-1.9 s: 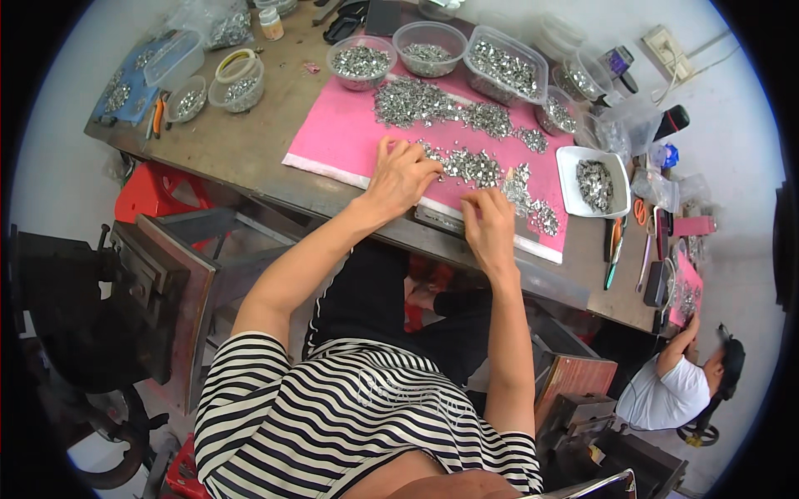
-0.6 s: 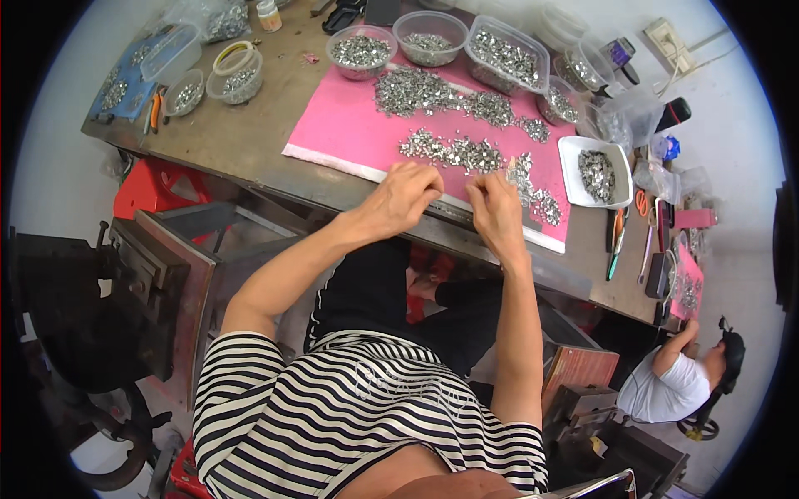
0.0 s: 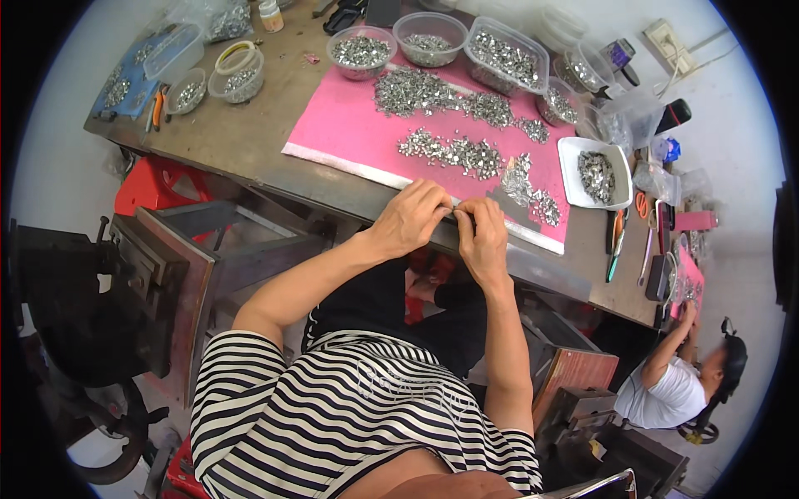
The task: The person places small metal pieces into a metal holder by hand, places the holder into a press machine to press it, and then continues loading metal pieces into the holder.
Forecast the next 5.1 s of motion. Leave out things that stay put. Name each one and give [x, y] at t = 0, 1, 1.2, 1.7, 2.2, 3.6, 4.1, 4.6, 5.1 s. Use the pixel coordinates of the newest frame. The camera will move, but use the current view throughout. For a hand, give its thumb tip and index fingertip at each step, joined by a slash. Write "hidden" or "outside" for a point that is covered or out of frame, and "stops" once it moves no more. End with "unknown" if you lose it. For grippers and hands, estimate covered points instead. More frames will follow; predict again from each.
left hand: [443, 209]/[442, 203] [488, 322]/[511, 319] [538, 456]/[546, 453] outside/[553, 488] [477, 287]/[488, 284] [427, 154]/[438, 119] [404, 108]/[407, 99] [457, 161]/[458, 157] [440, 166]/[445, 160]
right hand: [460, 212]/[463, 209] [459, 214]/[461, 209] [459, 214]/[461, 208] [454, 220]/[458, 209] [471, 172]/[469, 164] [479, 196]/[481, 191] [466, 216]/[469, 213] [465, 215]/[465, 211] [468, 189]/[469, 184]

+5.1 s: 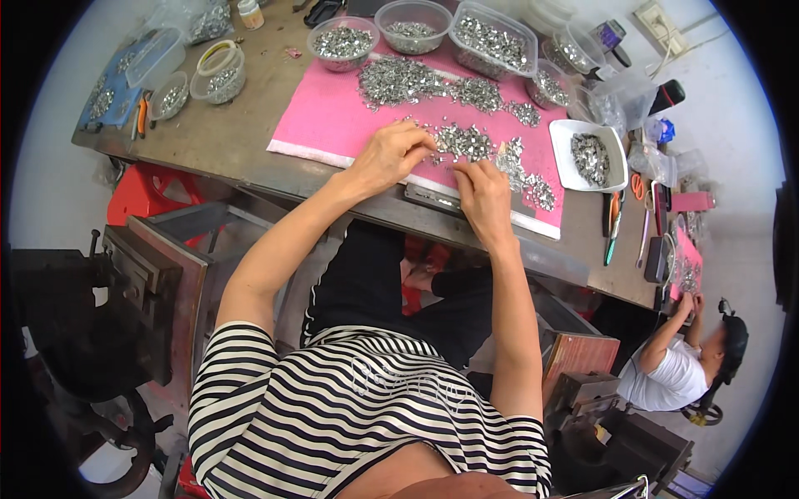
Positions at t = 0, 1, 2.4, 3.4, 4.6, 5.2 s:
slotted metal holder bar: [437, 200] [437, 198] [456, 211] [438, 201] [461, 208] [466, 204]
left hand: [428, 154]/[433, 148] [425, 154]/[421, 149] [452, 205]/[449, 198] [419, 154]/[418, 152] [455, 196]/[453, 191] [462, 205]/[461, 197]
right hand: [459, 176]/[459, 171] [457, 206]/[461, 203] [467, 208]/[472, 205] [467, 210]/[468, 206] [484, 211]/[489, 199] [495, 202]/[493, 194]

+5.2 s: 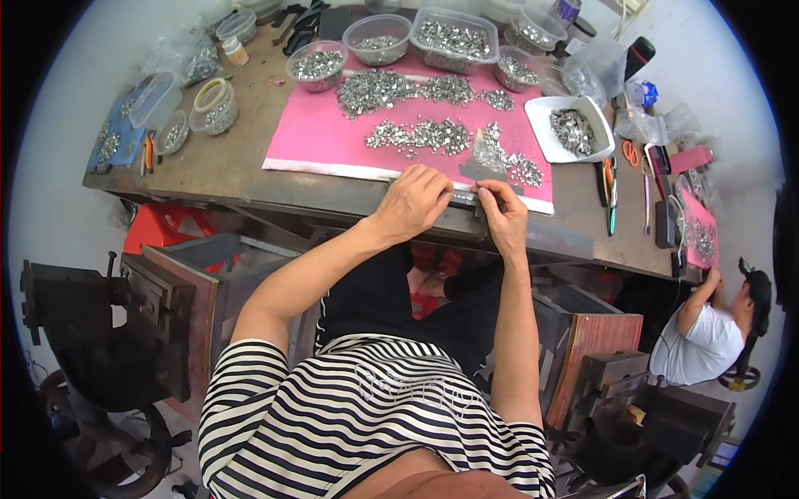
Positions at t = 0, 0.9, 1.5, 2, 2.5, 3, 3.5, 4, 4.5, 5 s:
slotted metal holder bar: [457, 198] [449, 183] [452, 189] [443, 191] [435, 194] [426, 196] [582, 291] [598, 378] [599, 373] [602, 386]
left hand: [447, 196]/[444, 188] [432, 193]/[433, 160] unknown
right hand: [481, 189]/[478, 182] [484, 177]/[488, 156] [492, 179]/[499, 169] [501, 183]/[513, 173] [463, 205]/[471, 186] [463, 224]/[471, 192] [580, 347]/[606, 337] [574, 392]/[582, 411] [596, 458]/[610, 465] outside

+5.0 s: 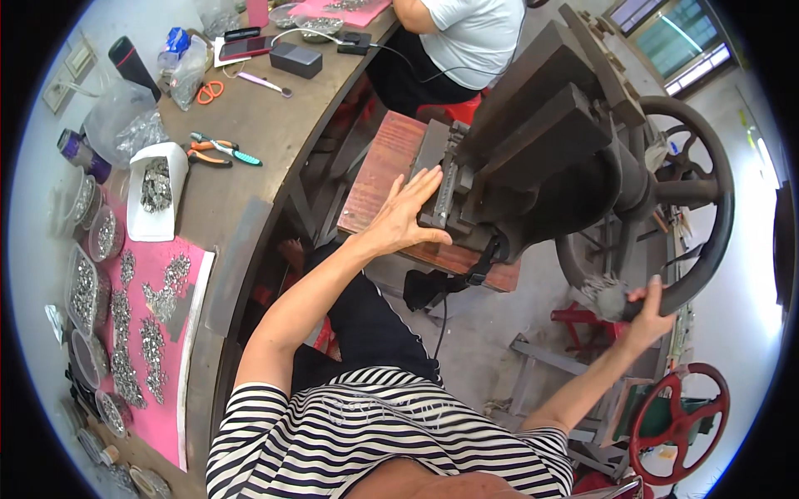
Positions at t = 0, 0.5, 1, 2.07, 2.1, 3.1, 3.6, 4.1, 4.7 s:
slotted metal holder bar: [446, 193] [452, 188] [452, 185] [442, 181] [442, 181] [365, 212] [215, 347] [210, 340] [203, 350]
dark press handwheel: [649, 200] [647, 203] [642, 198] [644, 199] [641, 196] [632, 222] hidden hidden hidden
strip of joined silver metal pieces: hidden hidden hidden hidden hidden [362, 212] [209, 356] hidden hidden
left hand: [447, 245]/[436, 171] [462, 230]/[454, 162] [464, 222]/[454, 159] [401, 139]/[410, 117] [403, 138]/[412, 114] [345, 230]/[331, 212] [215, 371]/[199, 371] [203, 371]/[190, 366] [200, 435]/[197, 422]
right hand: [655, 274]/[657, 281] [720, 193]/[714, 204] [683, 260]/[687, 264] [685, 251]/[702, 248] [663, 268]/[684, 271] [407, 236]/[404, 188] [225, 315]/[204, 321] [220, 334]/[189, 322] [212, 335]/[190, 325]

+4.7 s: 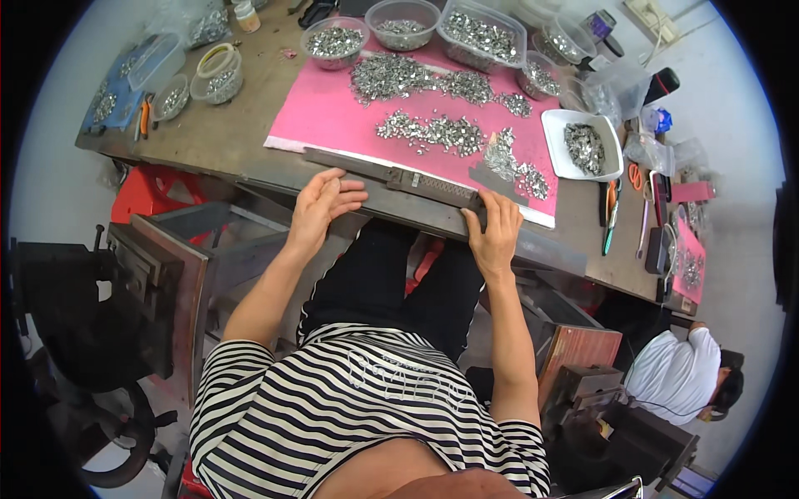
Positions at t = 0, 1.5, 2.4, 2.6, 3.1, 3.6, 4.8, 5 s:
slotted metal holder bar: [434, 188] [444, 198] [445, 195] [445, 196] [446, 197] [421, 190] [449, 197] [457, 200]
strip of joined silver metal pieces: hidden [451, 187] [523, 145] [601, 151] hidden hidden hidden hidden
left hand: [332, 177]/[343, 171] [422, 186]/[427, 173] [426, 185]/[425, 172] [429, 202]/[431, 176] [435, 204]/[439, 179] [515, 188]/[515, 181] [456, 192]/[454, 186] [457, 194]/[456, 188]
right hand: [465, 210]/[482, 190] [477, 190]/[477, 186] [541, 150]/[538, 149] [596, 164]/[602, 156] [524, 202]/[525, 195] [524, 202]/[526, 198] [466, 199]/[471, 193] [478, 199]/[481, 193]

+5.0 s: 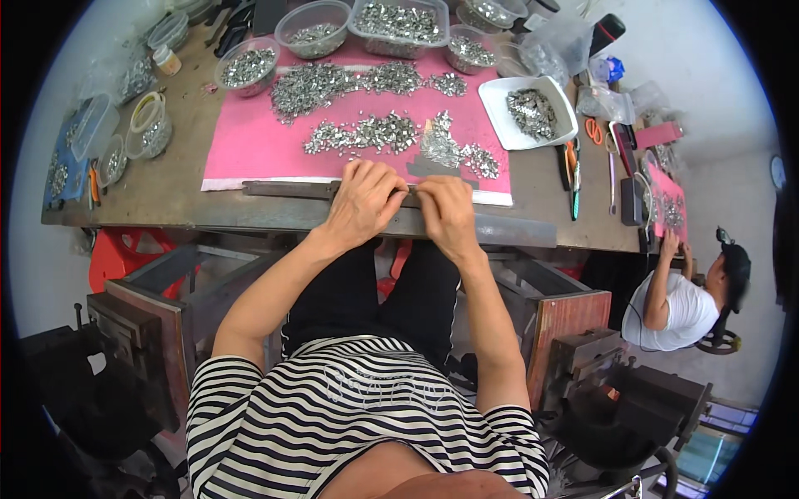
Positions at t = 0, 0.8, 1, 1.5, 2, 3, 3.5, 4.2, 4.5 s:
left hand: [401, 193]/[398, 187] [407, 188]/[402, 175] [409, 192]/[400, 172] [379, 189]/[377, 181] [383, 190]/[381, 183] [405, 196]/[397, 179] [394, 188]/[395, 177] [389, 188]/[396, 177] [387, 187]/[394, 176]
right hand: [424, 192]/[425, 186] [477, 169]/[477, 168] [479, 170]/[479, 168] [446, 180]/[448, 175] [407, 198]/[407, 189] [459, 134]/[460, 131] [446, 171]/[451, 168] [426, 198]/[429, 192] [422, 192]/[428, 186]

